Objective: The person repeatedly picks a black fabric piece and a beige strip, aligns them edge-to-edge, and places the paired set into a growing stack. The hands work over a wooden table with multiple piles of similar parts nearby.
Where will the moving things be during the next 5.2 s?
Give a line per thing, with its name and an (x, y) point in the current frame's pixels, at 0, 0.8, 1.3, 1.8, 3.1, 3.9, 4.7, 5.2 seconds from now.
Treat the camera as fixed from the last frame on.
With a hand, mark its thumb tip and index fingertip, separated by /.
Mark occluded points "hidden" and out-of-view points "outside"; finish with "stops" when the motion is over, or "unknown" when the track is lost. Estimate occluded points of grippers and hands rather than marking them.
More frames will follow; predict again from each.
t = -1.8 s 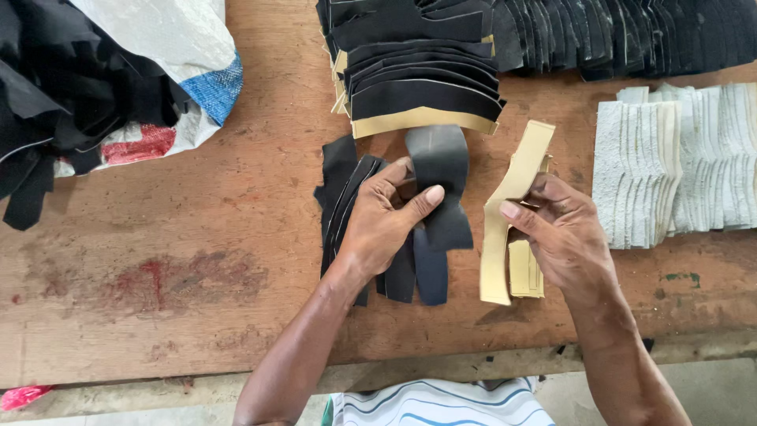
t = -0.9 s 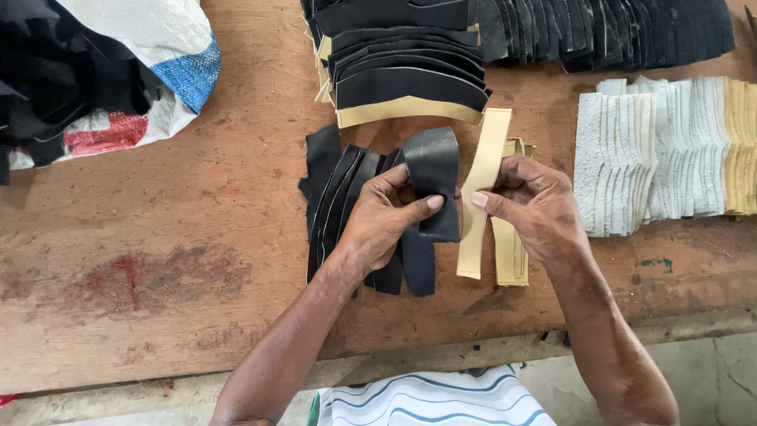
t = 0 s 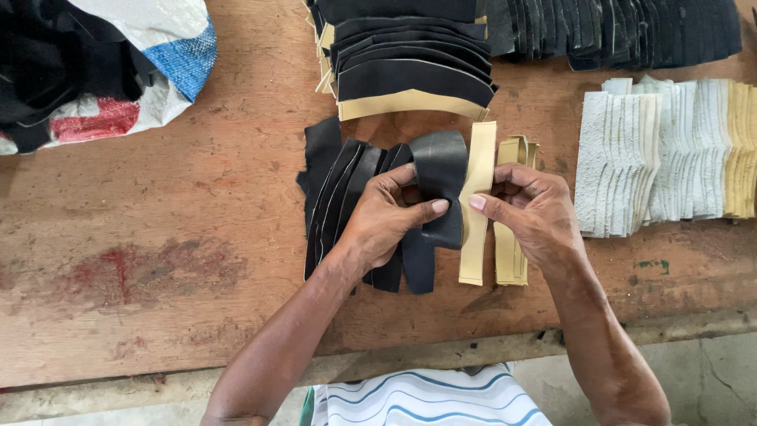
black leather piece: (439, 189) (436, 197) (434, 196) (437, 191) (431, 190) (433, 191) (427, 196) (419, 192)
beige strip: (475, 202) (469, 208) (467, 207) (467, 205) (465, 200) (465, 209) (461, 210) (457, 212)
left hand: (445, 207)/(449, 176) (448, 210)/(445, 179) (447, 203)/(443, 174) (448, 205)/(441, 177) (445, 199)/(438, 176) (450, 208)/(443, 173) (445, 208)/(440, 172) (438, 201)/(431, 174)
right hand: (475, 201)/(477, 181) (463, 210)/(465, 190) (464, 208)/(465, 180) (466, 206)/(464, 181) (461, 201)/(463, 182) (459, 208)/(460, 188) (462, 210)/(460, 191) (456, 200)/(457, 181)

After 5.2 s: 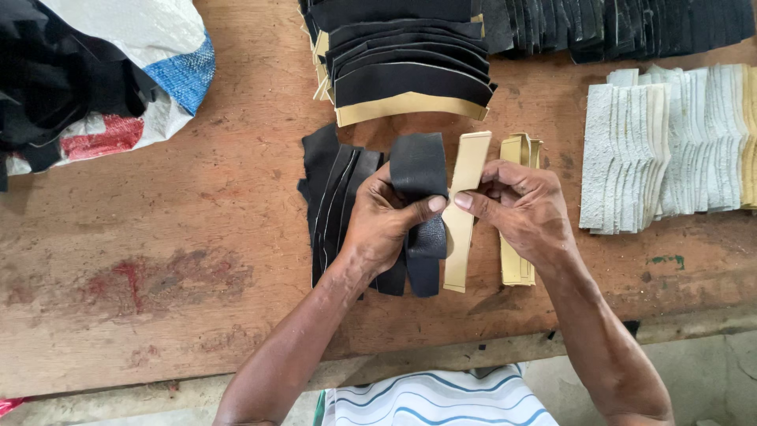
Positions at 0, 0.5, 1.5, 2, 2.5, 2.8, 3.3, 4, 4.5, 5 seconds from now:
black leather piece: (422, 194) (426, 193) (425, 194) (422, 202) (430, 207) (431, 207) (429, 207) (431, 208) (431, 210) (426, 215)
beige strip: (461, 213) (463, 211) (463, 214) (460, 220) (465, 225) (466, 225) (468, 220) (467, 228) (468, 228) (459, 234)
left hand: (441, 203)/(433, 175) (445, 200)/(436, 166) (442, 199)/(439, 182) (448, 201)/(442, 185) (453, 199)/(448, 177) stops
right hand: (460, 200)/(460, 182) (462, 199)/(464, 181) (463, 195)/(466, 177) (457, 198)/(463, 183) (474, 181)/(474, 167) (475, 191)/(476, 170) (469, 195)/(474, 173) (473, 192)/(479, 169) (471, 193)/(480, 172) (467, 196)/(472, 175)

